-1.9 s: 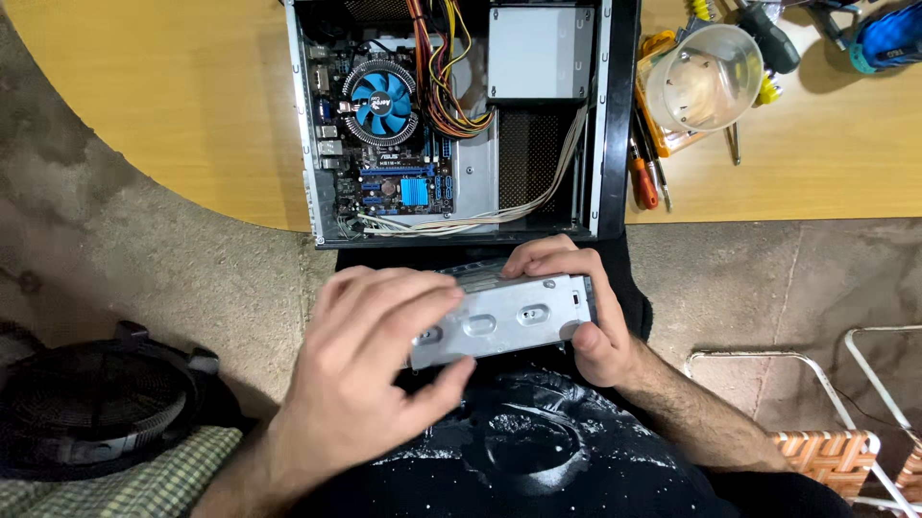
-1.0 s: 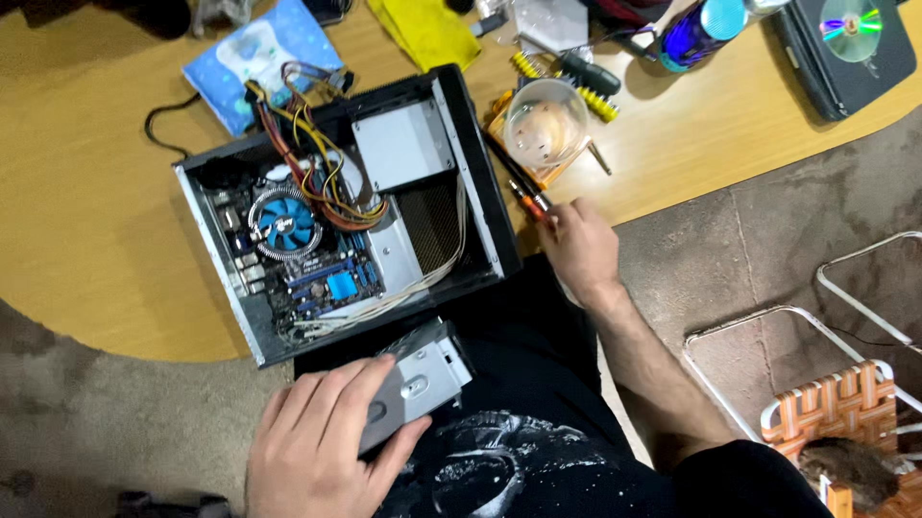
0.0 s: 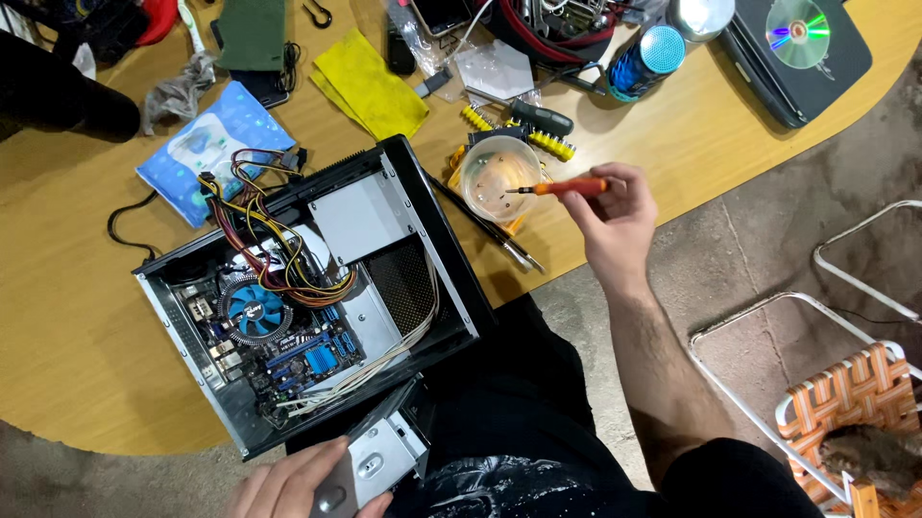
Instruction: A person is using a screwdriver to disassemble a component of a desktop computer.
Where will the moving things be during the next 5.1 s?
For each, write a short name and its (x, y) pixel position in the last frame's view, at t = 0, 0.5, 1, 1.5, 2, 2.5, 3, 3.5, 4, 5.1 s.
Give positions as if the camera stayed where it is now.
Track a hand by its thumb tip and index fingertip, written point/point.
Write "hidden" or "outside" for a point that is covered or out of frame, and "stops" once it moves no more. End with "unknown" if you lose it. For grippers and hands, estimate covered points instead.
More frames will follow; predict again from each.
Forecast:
red and orange screwdriver: (562, 187) (535, 157) (528, 156) (531, 155) (550, 209) (466, 405) (451, 408) (453, 415) (454, 416) (431, 444)
left hand: (386, 489)/(339, 445) (387, 490)/(344, 442) (391, 488)/(348, 445) (390, 490)/(347, 443) (390, 492)/(355, 426) (395, 498)/(344, 436) (402, 495)/(352, 447) (404, 499)/(352, 449) (405, 501)/(352, 455) (390, 499)/(356, 478)
right hand: (566, 190)/(591, 173) (543, 161)/(555, 143) (535, 160)/(544, 143) (537, 158)/(545, 141) (581, 211)/(602, 184) (505, 389)/(510, 355) (488, 401)/(497, 357) (487, 406)/(494, 365) (488, 409)/(498, 368) (465, 433)/(462, 406)

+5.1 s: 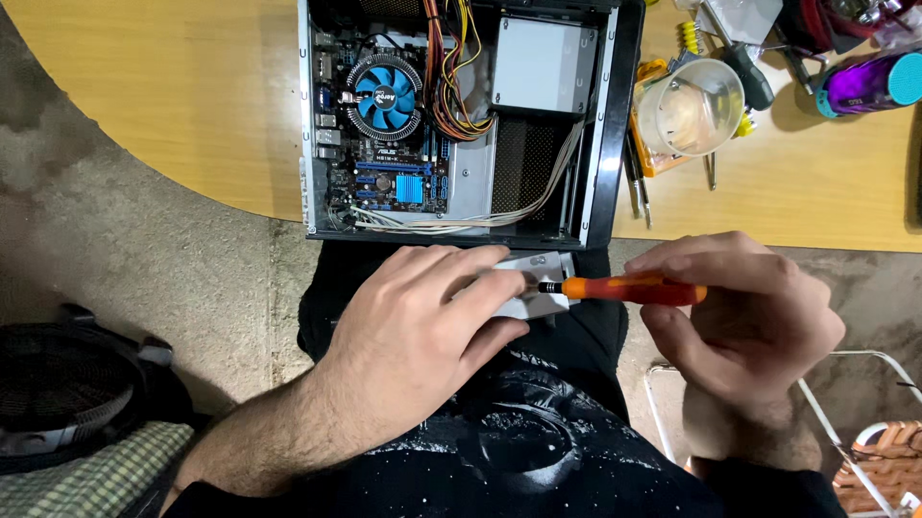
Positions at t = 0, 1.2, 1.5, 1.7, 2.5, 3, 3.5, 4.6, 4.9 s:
red and orange screwdriver: (612, 289) (611, 298) (626, 293) (630, 281) (623, 295) (593, 303) (581, 303) (594, 302) (598, 304)
left hand: (521, 323)/(511, 285) (523, 319)/(520, 283) (531, 324)/(522, 268) (522, 314)/(516, 279) (533, 306)/(505, 292) (505, 307)/(509, 287) (521, 309)/(506, 292) (534, 312)/(502, 289) (536, 333)/(506, 281)
right hand: (644, 297)/(678, 267) (634, 305)/(668, 280) (670, 285)/(691, 264) (680, 285)/(694, 262) (662, 296)/(692, 272) (615, 306)/(582, 287) (595, 315)/(600, 270) (596, 308)/(628, 262) (600, 309)/(628, 265)

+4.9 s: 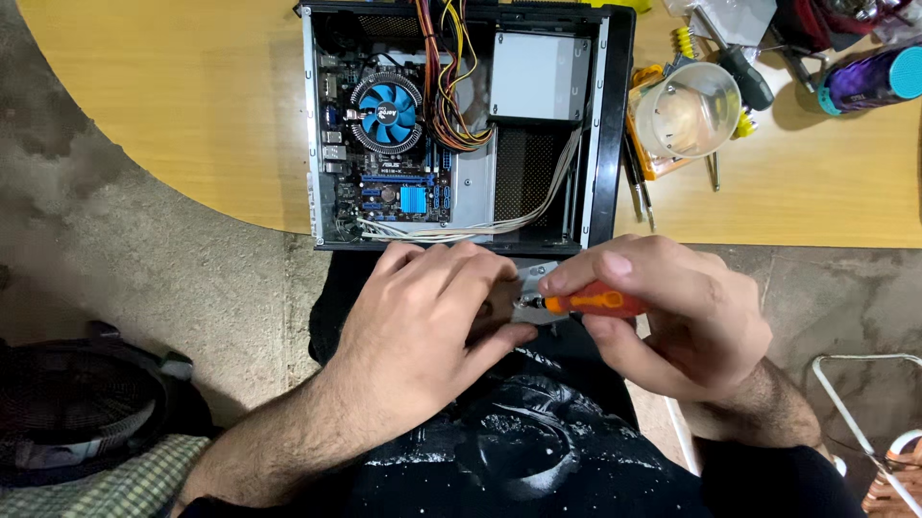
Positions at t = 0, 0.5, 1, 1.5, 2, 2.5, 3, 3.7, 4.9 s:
gray metal drive cage: (511, 298) (509, 299) (511, 299) (510, 300) (508, 301) (508, 302) (510, 305) (506, 305) (479, 300)
red and orange screwdriver: (583, 302) (571, 301) (570, 302) (545, 300) (555, 304) (530, 306) (543, 312) (544, 321) hidden
left hand: (532, 335)/(501, 285) (530, 332)/(503, 282) (532, 333)/(504, 283) (532, 333)/(508, 286) (533, 338)/(511, 281) (538, 332)/(511, 279) (536, 333)/(512, 284) (535, 332)/(511, 281) (503, 295)/(468, 278)
right hand: (589, 308)/(607, 262) (575, 306)/(579, 268) (601, 313)/(578, 273) (584, 312)/(581, 287) (561, 324)/(627, 303) (575, 315)/(615, 324) (532, 354)/(627, 316) (543, 387)/(604, 300) (475, 310)/(498, 306)

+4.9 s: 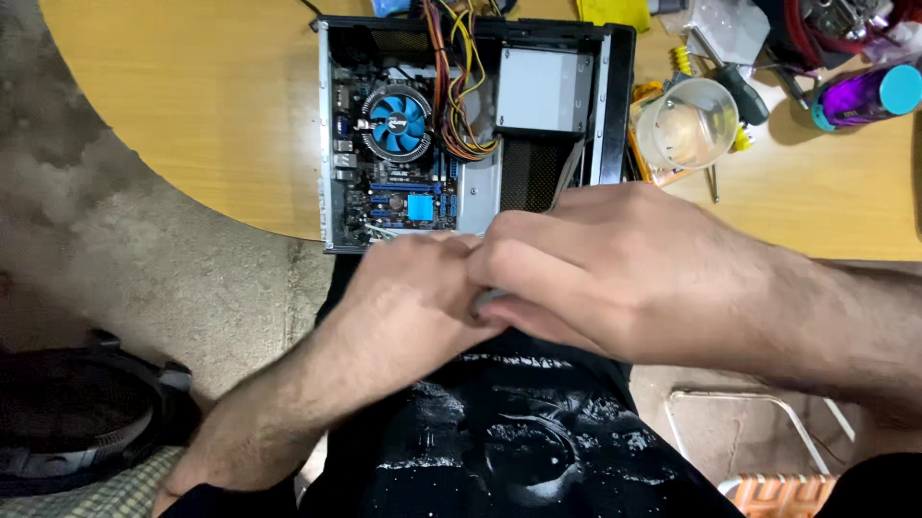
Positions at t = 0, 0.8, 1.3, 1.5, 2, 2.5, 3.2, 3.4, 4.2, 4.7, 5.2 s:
gray metal drive cage: (487, 301) (376, 288) (424, 280) (437, 277) (453, 282) (455, 293) (422, 290) (423, 284) (438, 284) (434, 285) (444, 288)
red and orange screwdriver: hidden hidden (401, 256) (401, 259) hidden hidden hidden (422, 269) (446, 275) (434, 275) (446, 275)
left hand: (511, 296)/(476, 280) (410, 298)/(373, 267) (439, 305)/(414, 263) (429, 268)/(425, 246) (424, 273)/(418, 271) (445, 293)/(418, 272) (457, 310)/(425, 261) (452, 301)/(409, 248) (466, 309)/(425, 242) (475, 304)/(433, 248) (474, 308)/(431, 249)
right hand: (489, 297)/(510, 295) (351, 305)/(362, 290) (409, 234)/(388, 235) (416, 243)/(376, 235) (425, 251)/(438, 250) (440, 255)/(468, 217) (420, 254)/(489, 240) (443, 269)/(466, 251) (468, 292)/(492, 258) (457, 274)/(475, 253) (463, 296)/(479, 244)

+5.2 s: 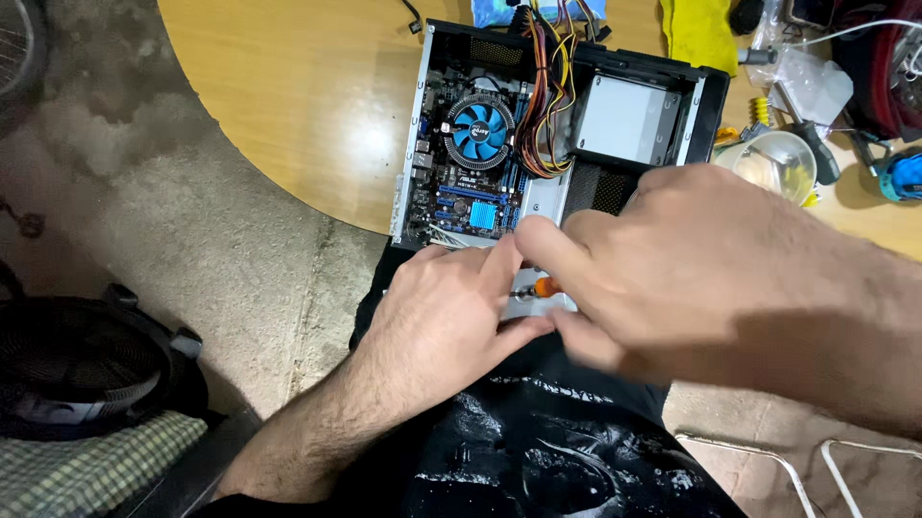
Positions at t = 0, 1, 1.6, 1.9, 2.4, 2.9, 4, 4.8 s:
gray metal drive cage: (524, 299) (525, 301) (533, 307) (531, 308) stops
red and orange screwdriver: (545, 288) (540, 286) (547, 295) (546, 300) (544, 308) hidden (550, 303) hidden
left hand: (553, 324)/(517, 259) (548, 328)/(512, 268) (553, 331)/(518, 274) (549, 333)/(512, 278) (556, 334)/(520, 273) stops
right hand: (558, 310)/(583, 263) (534, 301)/(605, 282) (576, 301)/(603, 289) (556, 317)/(596, 300) (603, 299)/(580, 295) (582, 289)/(583, 296) (612, 286)/(612, 293) (579, 307)/(598, 330)

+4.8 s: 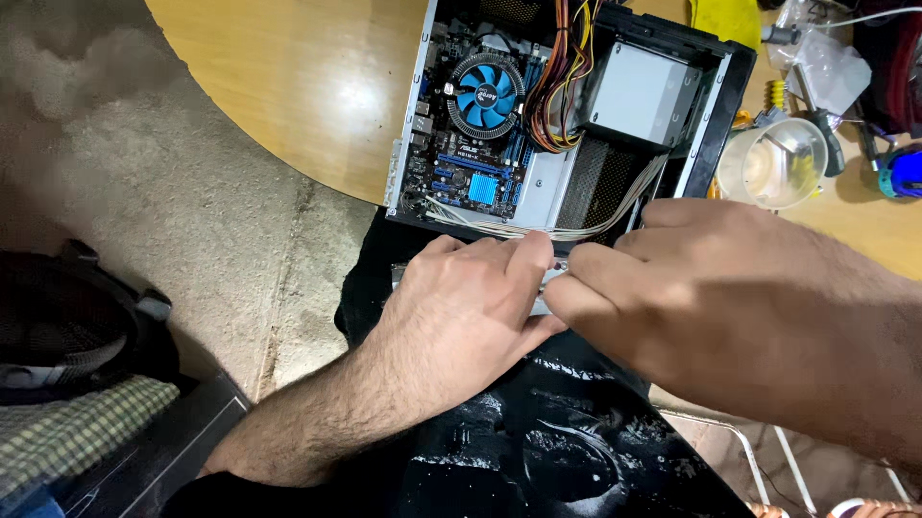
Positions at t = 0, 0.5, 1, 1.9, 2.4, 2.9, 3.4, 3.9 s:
gray metal drive cage: (542, 299) (547, 302) (549, 303) (453, 253) (443, 194) (477, 205) (463, 142) (467, 127)
red and orange screwdriver: hidden hidden (566, 300) (579, 222) (606, 116) (706, 193) (717, 238) (739, 238)
left hand: (567, 319)/(530, 260) (574, 323)/(535, 264) (577, 322)/(542, 259) (410, 307)/(433, 201) (347, 185)/(372, 162) (398, 141)/(433, 151) (379, 92)/(415, 71) (397, 64)/(427, 52)
right hand: (597, 295)/(616, 321) (607, 302)/(624, 315) (624, 304)/(652, 316) (527, 279)/(544, 233) (537, 151)/(576, 152) (719, 210)/(676, 212) (717, 251)/(723, 247) (724, 251)/(738, 252)

